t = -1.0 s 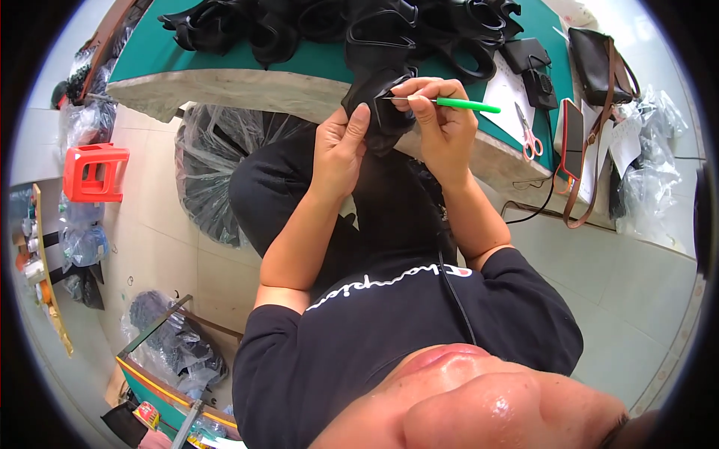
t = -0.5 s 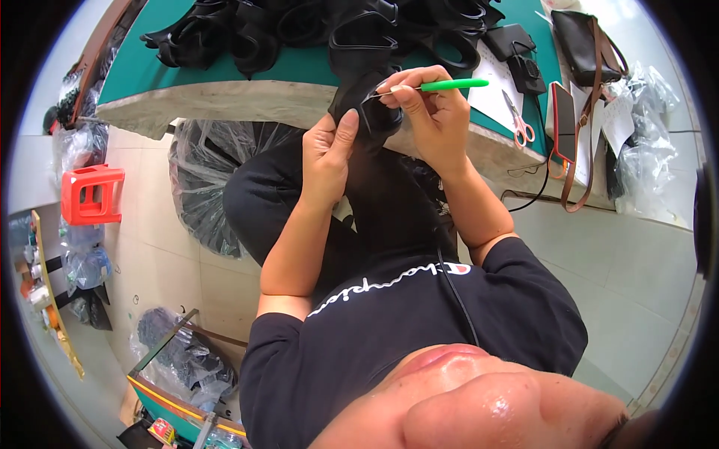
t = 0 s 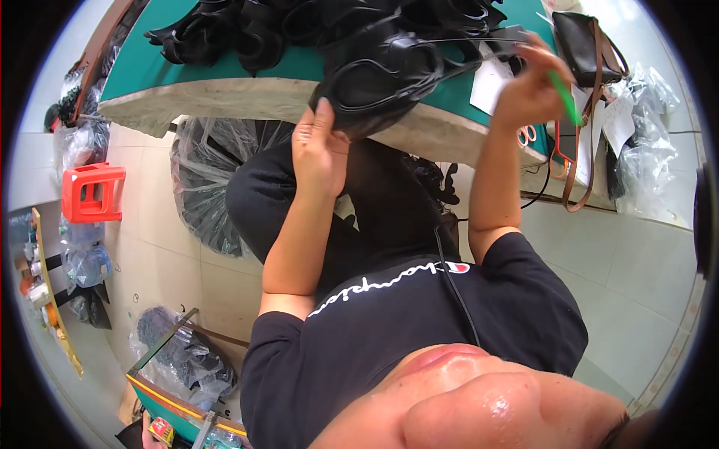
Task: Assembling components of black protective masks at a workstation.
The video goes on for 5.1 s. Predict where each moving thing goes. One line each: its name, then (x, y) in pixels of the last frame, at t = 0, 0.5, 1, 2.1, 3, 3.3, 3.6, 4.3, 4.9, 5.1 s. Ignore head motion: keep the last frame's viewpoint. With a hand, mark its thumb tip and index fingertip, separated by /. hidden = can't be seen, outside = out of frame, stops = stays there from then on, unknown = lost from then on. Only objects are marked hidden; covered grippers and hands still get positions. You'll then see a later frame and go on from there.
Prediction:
black leather mask piece: (368, 90) (356, 96) (360, 96) (372, 98) (359, 90) (337, 93) (343, 97) (323, 92) (331, 96) (337, 99)
green-handled hook tool: (563, 95) (538, 145) (432, 107) (620, 155) (651, 189) (534, 125) (466, 74) (403, 71) (439, 89) (375, 184)
thin black thread: (472, 40) hidden hidden (492, 79) (481, 78) (427, 114) (398, 114) (375, 117) (393, 108) (378, 141)
left hand: (322, 105)/(338, 98) (309, 101)/(328, 88) (347, 113)/(351, 98) (319, 108)/(323, 90) (292, 100)/(303, 83) (302, 99)/(322, 76) (298, 101)/(315, 81) (359, 110)/(335, 86) (366, 114)/(338, 90) (370, 110)/(333, 84)
right hand: (536, 50)/(536, 52) (524, 152)/(525, 153) (389, 107)/(392, 104) (618, 129)/(612, 124) (648, 170)/(645, 160) (515, 120)/(509, 119) (456, 78)/(438, 80) (388, 107)/(405, 105) (405, 113)/(433, 129) (378, 187)/(393, 187)

